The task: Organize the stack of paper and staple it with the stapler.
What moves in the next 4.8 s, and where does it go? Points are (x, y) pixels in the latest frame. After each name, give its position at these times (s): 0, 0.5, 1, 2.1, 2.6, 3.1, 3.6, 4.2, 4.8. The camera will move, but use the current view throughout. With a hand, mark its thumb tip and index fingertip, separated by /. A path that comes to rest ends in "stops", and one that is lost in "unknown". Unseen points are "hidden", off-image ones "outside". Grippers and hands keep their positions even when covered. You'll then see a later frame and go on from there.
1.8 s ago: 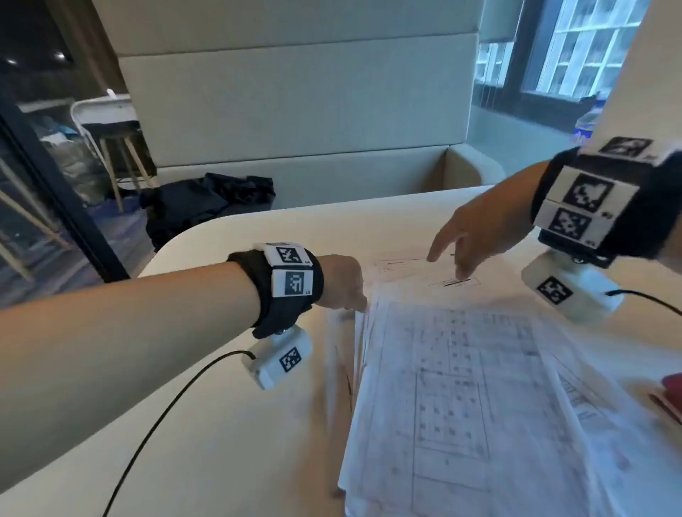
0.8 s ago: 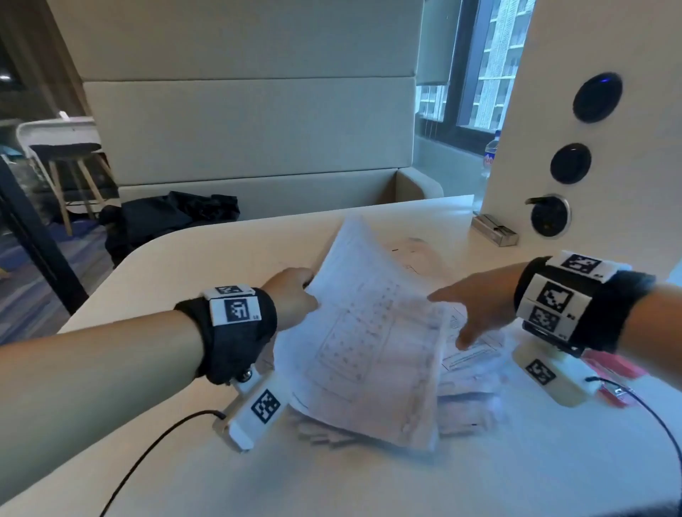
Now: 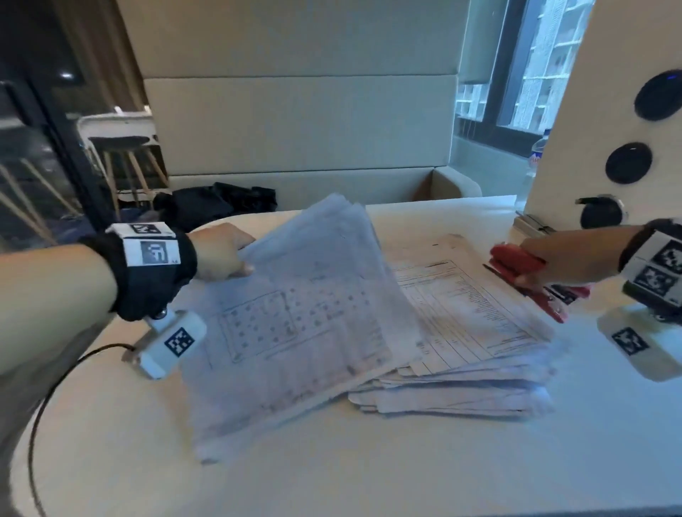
paper stack with printed grid tables: (293, 320) (211, 390) (201, 421) stops
red stapler: (533, 277) (402, 324) (297, 334) (271, 346) (273, 345) (263, 353) (258, 359) (299, 346) (302, 342)
left hand: (252, 269)/(258, 266) (197, 322)/(202, 325) (280, 409)/(292, 321) (285, 409)/(298, 323) (284, 409)/(295, 320) (284, 410)/(297, 350) (285, 407)/(299, 338) (284, 408)/(293, 325) (282, 408)/(289, 322)
right hand: (511, 283)/(533, 285) (405, 326)/(415, 322) (314, 338)/(315, 331) (296, 360)/(280, 329) (286, 363)/(285, 337) (271, 371)/(259, 339) (278, 365)/(266, 354) (278, 362)/(280, 350) (281, 355)/(283, 343)

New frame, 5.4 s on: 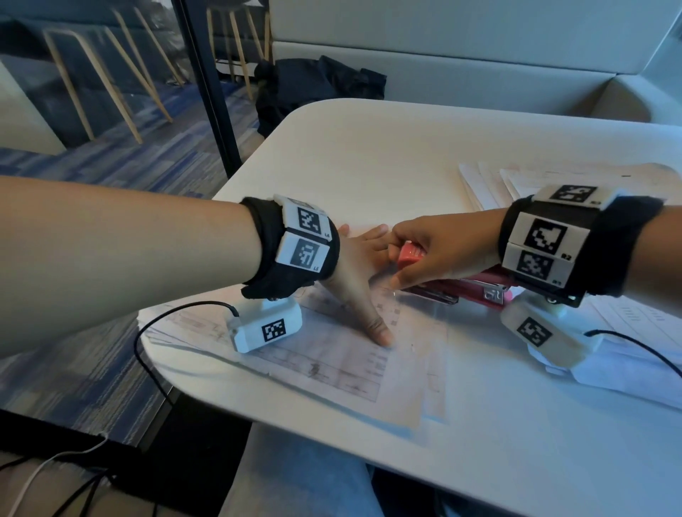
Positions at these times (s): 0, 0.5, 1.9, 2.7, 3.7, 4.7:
paper stack with printed grid tables: (314, 328) (314, 328) (314, 328) (314, 328) (314, 328) (320, 345)
red stapler: (453, 282) (460, 292) hidden hidden hidden (455, 256)
left hand: (390, 341)/(416, 246) (386, 296)/(394, 281) unknown
right hand: (386, 283)/(394, 266) (395, 289)/(409, 270) unknown

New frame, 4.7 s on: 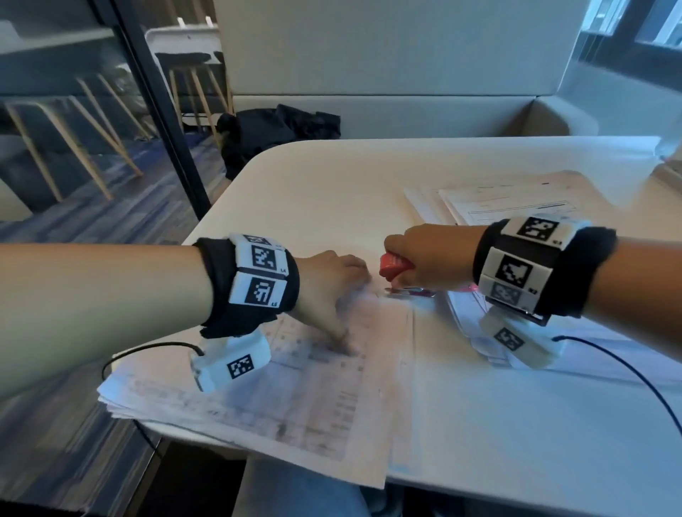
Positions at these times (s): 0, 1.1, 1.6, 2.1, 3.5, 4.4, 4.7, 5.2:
paper stack with printed grid tables: (288, 368) (290, 352) (290, 352) (290, 352) (290, 352) (290, 352) (290, 352) (310, 352)
red stapler: (403, 271) (376, 273) (372, 283) (378, 271) (425, 279) (423, 280) (417, 280) (426, 278)
left hand: (360, 348)/(371, 276) (373, 351)/(370, 262) (372, 350)/(370, 267) (370, 351)/(366, 263) (384, 313)/(371, 260) (385, 315)/(372, 261) (385, 317)/(376, 262) (337, 307)/(351, 259)
right hand: (387, 280)/(396, 263) (373, 287)/(373, 264) (366, 288)/(364, 268) (371, 288)/(374, 265) (371, 287)/(388, 280) (371, 283)/(381, 275) (364, 284)/(372, 272) (365, 275)/(383, 260)

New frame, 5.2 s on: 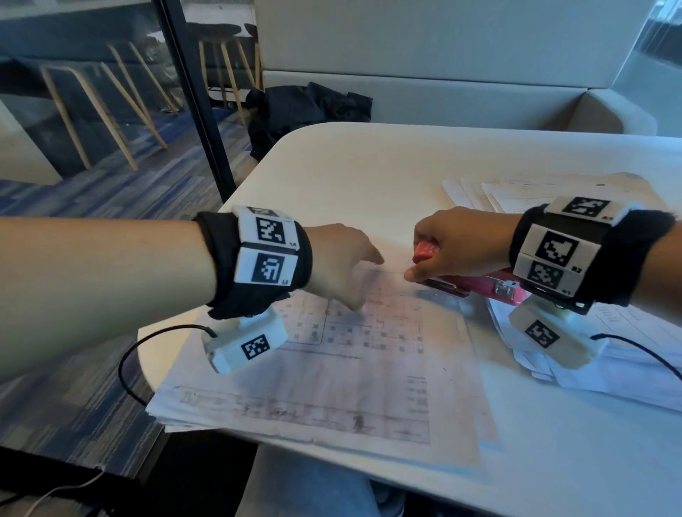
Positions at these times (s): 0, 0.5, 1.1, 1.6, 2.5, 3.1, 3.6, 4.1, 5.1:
paper stack with printed grid tables: (336, 346) (342, 333) (342, 333) (342, 333) (342, 333) (342, 333) (342, 333) (342, 333) (325, 244)
red stapler: (467, 280) (478, 293) (473, 294) hidden hidden hidden hidden hidden (562, 269)
left hand: (369, 303)/(385, 253) (402, 287)/(409, 292) (365, 275)/(365, 285) unknown
right hand: (401, 271)/(420, 256) (420, 301)/(424, 270) (413, 305)/(418, 273) unknown

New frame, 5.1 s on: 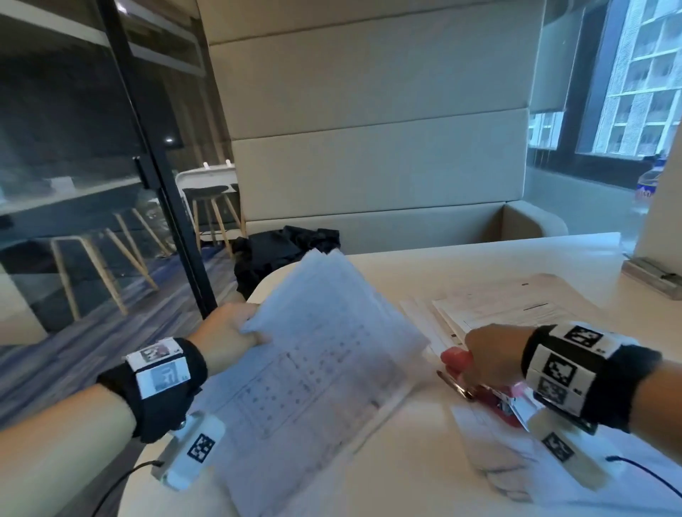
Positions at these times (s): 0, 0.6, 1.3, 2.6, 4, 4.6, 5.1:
paper stack with printed grid tables: (304, 378) (320, 247) (318, 296) (326, 309) (337, 323) (365, 348) (381, 362)
red stapler: (482, 386) (441, 359) (441, 359) hidden (455, 167) (434, 162) (369, 163)
left hand: (271, 335)/(277, 330) (257, 263)/(241, 226) (264, 246)/(250, 212) (289, 338)/(287, 316) (289, 314)/(295, 311) (309, 317)/(330, 323) (339, 313)/(354, 345)
right hand: (462, 378)/(485, 377) (365, 229)/(370, 213) (340, 215)/(354, 209) (347, 312)/(356, 296) (450, 143)/(454, 156) (437, 131)/(428, 136) (376, 126)/(364, 163)

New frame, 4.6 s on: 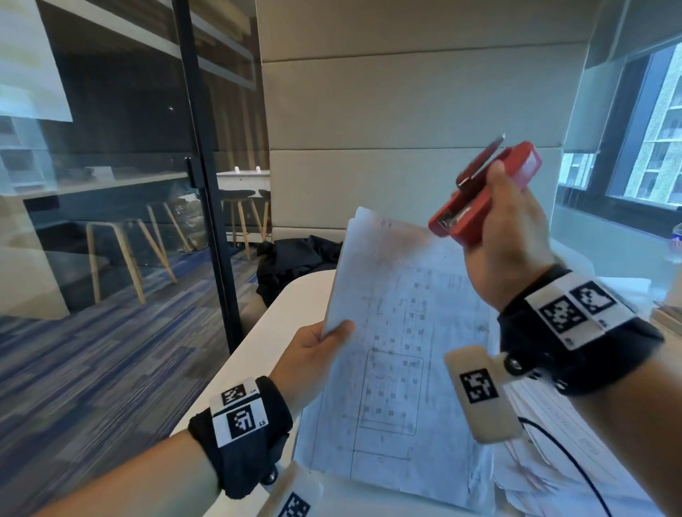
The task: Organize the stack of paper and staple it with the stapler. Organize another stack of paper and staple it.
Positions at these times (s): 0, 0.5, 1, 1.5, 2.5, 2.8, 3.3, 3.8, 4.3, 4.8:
paper stack with printed grid tables: (403, 357) (421, 371) (409, 367) (343, 338) (357, 310) stops
red stapler: (485, 194) (428, 189) (448, 183) (451, 407) (442, 462) stops
paper stack with printed lined forms: (575, 437) (575, 437) (575, 437) (575, 437) (575, 437) (575, 437) (674, 345) outside outside (513, 294)
large messy pile of papers: (554, 480) (554, 480) (554, 480) (554, 480) (554, 480) (554, 480) (554, 480) (554, 480) (554, 480) (665, 433)
left hand: (349, 323)/(368, 331) (379, 322)/(388, 354) (356, 320)/(366, 341) (306, 317)/(290, 314) (469, 321)/(470, 312) (490, 332)/(477, 318) (496, 327)/(486, 325) (552, 296)/(550, 296) (487, 265)/(487, 271) (398, 233)/(397, 229)
right hand: (491, 166)/(481, 170) (439, 158)/(420, 188) (451, 133)/(431, 174) (431, 409)/(422, 389) (546, 414)/(528, 382) (569, 441)/(530, 386) (570, 451)/(531, 390) (578, 303)/(577, 260) (609, 234)/(634, 247) (534, 480)/(494, 405)

